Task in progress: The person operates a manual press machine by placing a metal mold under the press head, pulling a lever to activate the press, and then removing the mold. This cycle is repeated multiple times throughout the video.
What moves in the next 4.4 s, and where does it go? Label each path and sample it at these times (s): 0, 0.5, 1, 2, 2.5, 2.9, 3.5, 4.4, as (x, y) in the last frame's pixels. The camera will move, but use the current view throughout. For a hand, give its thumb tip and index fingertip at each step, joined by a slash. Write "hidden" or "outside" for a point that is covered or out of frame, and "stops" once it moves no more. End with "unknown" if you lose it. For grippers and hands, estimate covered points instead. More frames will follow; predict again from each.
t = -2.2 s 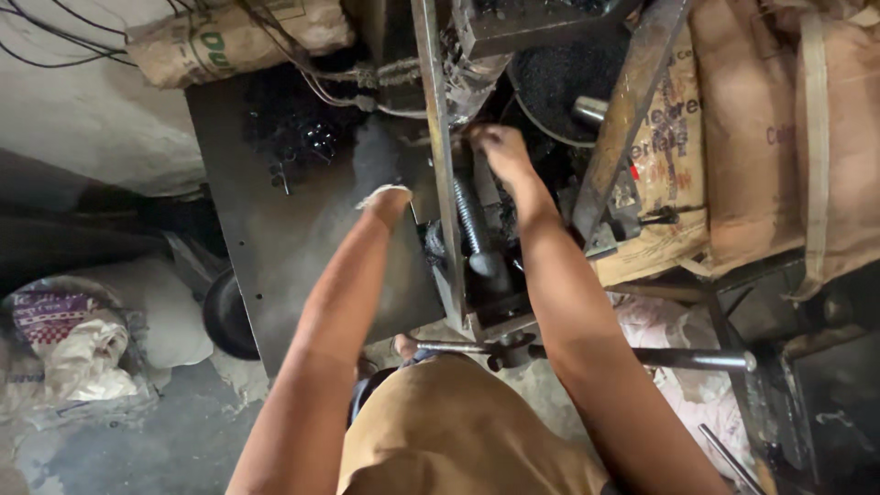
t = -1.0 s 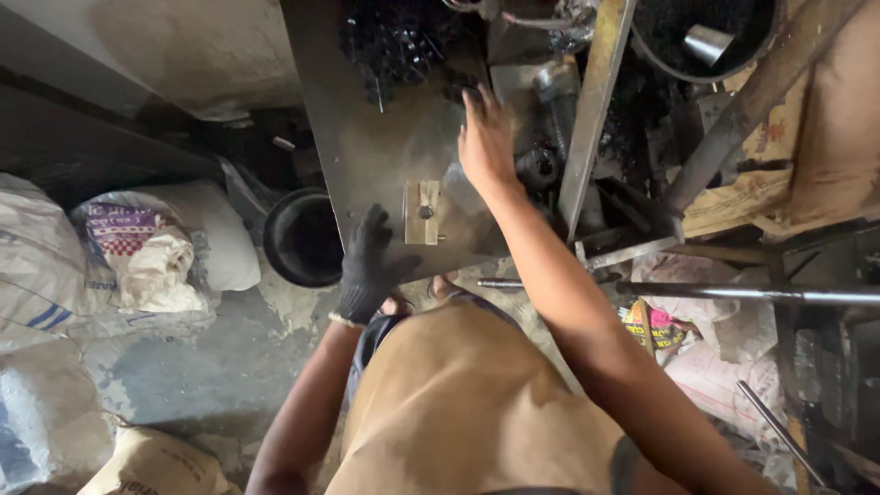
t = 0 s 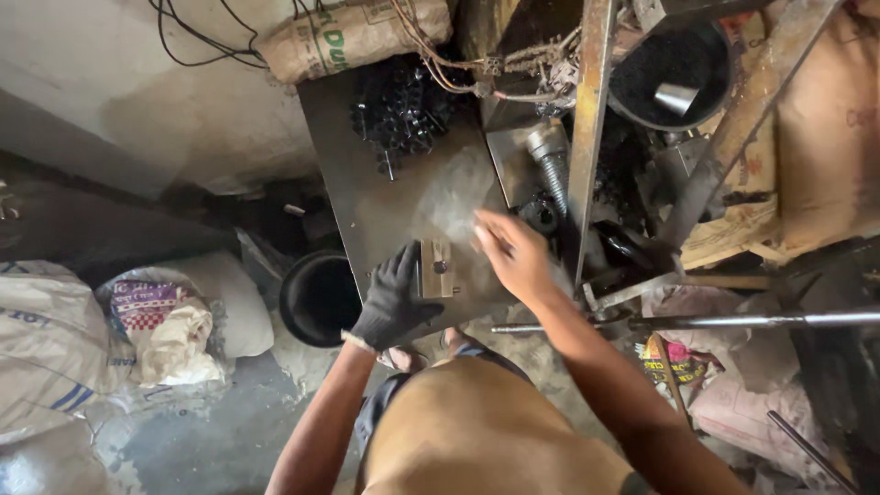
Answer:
thick metal mold block with guide pins: (432, 268) (459, 229) (472, 255) (421, 289) (420, 284) (418, 283) (421, 288) (447, 248)
square metal mold plate with round cavities: (447, 268) (461, 261) (486, 262) (463, 245) (463, 245) (463, 245) (460, 256) (461, 256)
black molded plastic cluster with stem: hidden hidden hidden (437, 274) (472, 219) (420, 88) hidden hidden
left hand: (440, 306)/(410, 241) (475, 249)/(455, 205) (490, 280)/(493, 217) (440, 323)/(402, 257) (441, 318)/(390, 254) (440, 316)/(393, 254) (436, 315)/(400, 266) (466, 263)/(436, 241)
right hand: (482, 235)/(479, 217) (616, 244)/(620, 231) (606, 241)/(611, 231) (439, 281)/(441, 275) (499, 224)/(491, 220) (464, 131)/(463, 123) (497, 263)/(448, 228) (613, 272)/(618, 255)

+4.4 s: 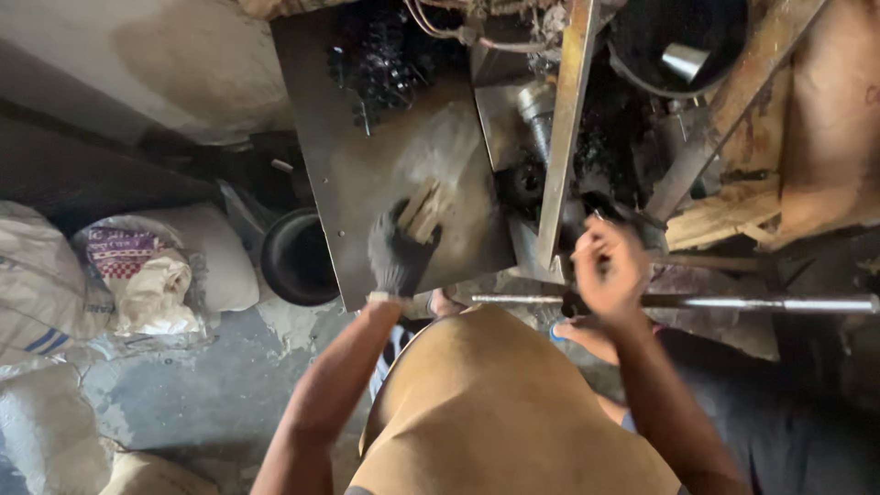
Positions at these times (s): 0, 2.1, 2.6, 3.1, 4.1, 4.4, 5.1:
thick metal mold block with guide pins: (418, 208) hidden hidden (507, 72) hidden hidden hidden
long steel crossbar handle of the clamp screw: (674, 301) (645, 281) (498, 308) (635, 264) (595, 289) (553, 292) (536, 273)
left hand: (437, 224)/(406, 200) (448, 276)/(462, 273) (394, 255)/(392, 241) (410, 273)/(409, 259) (454, 321)/(439, 319) (448, 322)/(424, 332) (483, 292)/(477, 293)
right hand: (583, 236)/(589, 219) (705, 287)/(714, 271) (583, 281)/(590, 269) (739, 293)/(720, 269) (765, 232)/(763, 227) (721, 224)/(710, 222) (749, 199)/(744, 191)

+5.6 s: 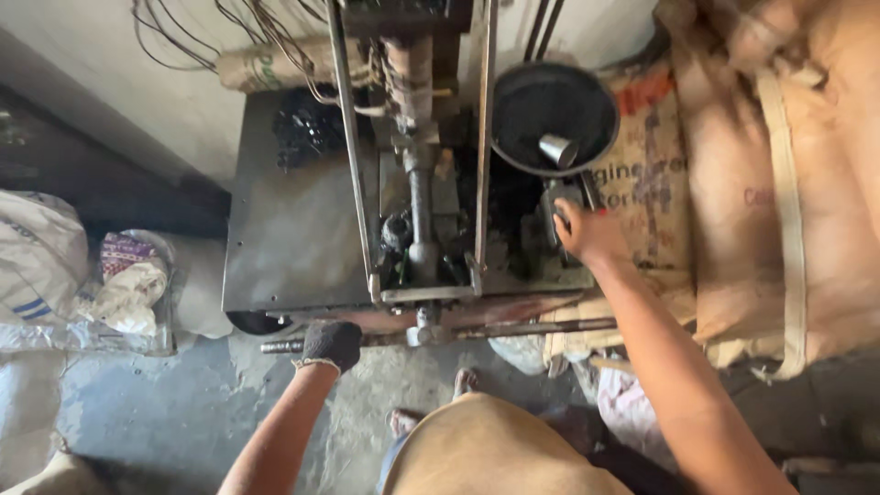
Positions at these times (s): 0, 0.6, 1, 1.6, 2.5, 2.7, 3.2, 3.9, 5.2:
long steel crossbar handle of the clamp screw: (447, 334) (444, 344) (445, 345) (444, 347) (445, 347) (444, 348) (448, 346) (450, 335) (461, 349)
small press control lever with red tip: (597, 205) (589, 201) (588, 199) (585, 193) (584, 196) (587, 199) (593, 194) (601, 222) hidden
left hand: (352, 341)/(351, 343) (362, 352)/(349, 356) (363, 351)/(350, 357) (366, 349)/(349, 357) (365, 353)/(351, 357) (365, 356)/(351, 358) (370, 352)/(354, 355) (371, 348)/(360, 346) (329, 352)/(319, 350)
right hand: (557, 216)/(560, 200) (558, 201)/(561, 199) (558, 202)/(561, 197) (561, 200)/(564, 195) (563, 199)/(567, 194) (566, 200)/(570, 197) (581, 189)/(574, 189) (586, 220)/(601, 219) (565, 182)/(563, 173)

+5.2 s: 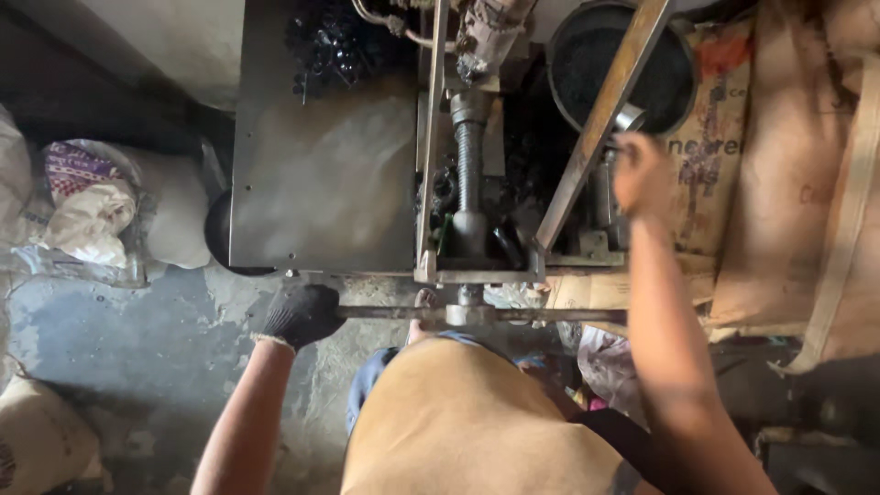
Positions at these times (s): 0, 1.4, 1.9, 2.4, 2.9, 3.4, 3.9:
long steel crossbar handle of the clamp screw: (474, 315) (498, 313) (525, 326) (577, 329) (536, 328) (519, 318) (519, 318)
left hand: (341, 313)/(329, 309) (341, 312)/(330, 313) (385, 316)/(389, 303) (298, 260)/(307, 251) (306, 269)/(315, 259) (387, 176)/(390, 164) (438, 76)/(413, 51)
right hand: (621, 153)/(619, 142) (729, 301)/(696, 303) (669, 351)/(650, 342) (386, 323)/(394, 308) (638, 333)/(651, 327) (526, 127)/(526, 118) (485, 110)/(484, 102)

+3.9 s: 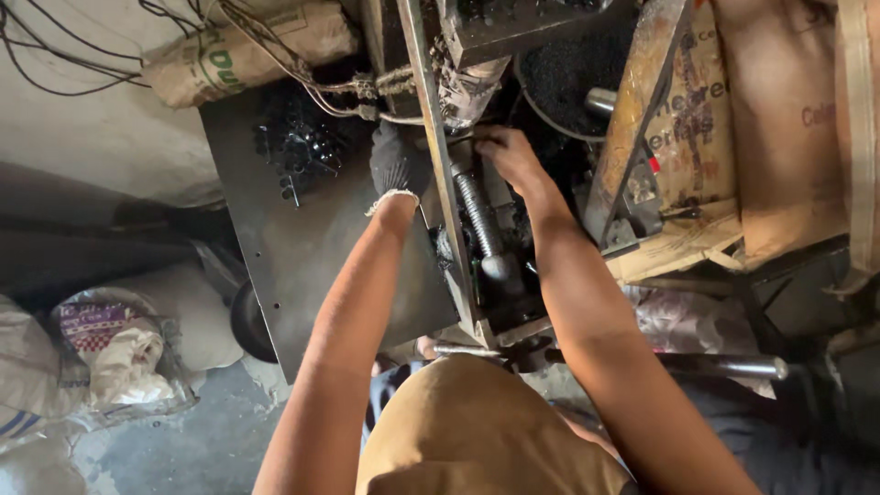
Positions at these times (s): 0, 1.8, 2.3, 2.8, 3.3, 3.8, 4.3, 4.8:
thick metal mold block with guide pins: (424, 139) (347, 319) (350, 292) (394, 280) (380, 290) (367, 302) (368, 289) (328, 330)
square metal mold plate with round cavities: hidden (375, 295) (372, 299) (411, 283) (395, 280) (393, 290) (395, 258) (395, 258)
left hand: (428, 137)/(392, 121) (371, 343)/(317, 302) (360, 302)/(352, 260) (408, 306)/(400, 241) (388, 313)/(381, 255) (389, 322)/(372, 265) (392, 316)/(371, 263) (358, 355)/(301, 294)
right hand: (479, 145)/(473, 134) (719, 122)/(728, 120) (535, 276)/(535, 272) (533, 269)/(534, 271) (525, 276)/(532, 277) (524, 275)/(528, 272) (523, 286)/(526, 282) (358, 313)/(366, 303)

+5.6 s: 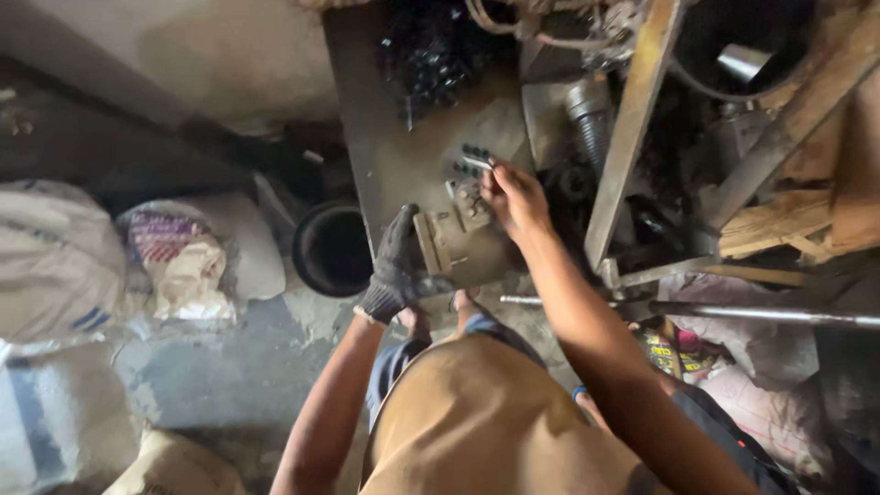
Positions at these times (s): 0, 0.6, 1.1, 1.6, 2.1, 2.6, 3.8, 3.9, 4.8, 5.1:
thick metal mold block with guide pins: (432, 241) (428, 248) (429, 246) (460, 227) (505, 128) (534, 79) hidden hidden hidden (560, 71)
square metal mold plate with round cavities: (470, 202) (471, 204) (465, 212) (474, 224) (512, 138) hidden hidden hidden hidden hidden
long steel crossbar handle of the clamp screw: (687, 309) (687, 309) (687, 309) (687, 309) (687, 309) (687, 309) (687, 309) (694, 293) (659, 281) (684, 285)
left hand: (448, 284)/(407, 209) (448, 286)/(406, 215) (449, 282)/(405, 222) (474, 268)/(440, 214) (521, 156)/(492, 134) (543, 103)/(520, 63) (533, 138)/(525, 107) (499, 191)/(493, 161) (444, 280)/(446, 262) (524, 321)/(528, 291)
right hand: (498, 170)/(491, 164) (489, 202)/(477, 165) (498, 250)/(459, 194) (482, 263)/(493, 198) (643, 223)/(659, 205) (645, 222)/(650, 215) (711, 236)/(712, 219) (760, 312)/(775, 301) (684, 308)/(652, 303) outside

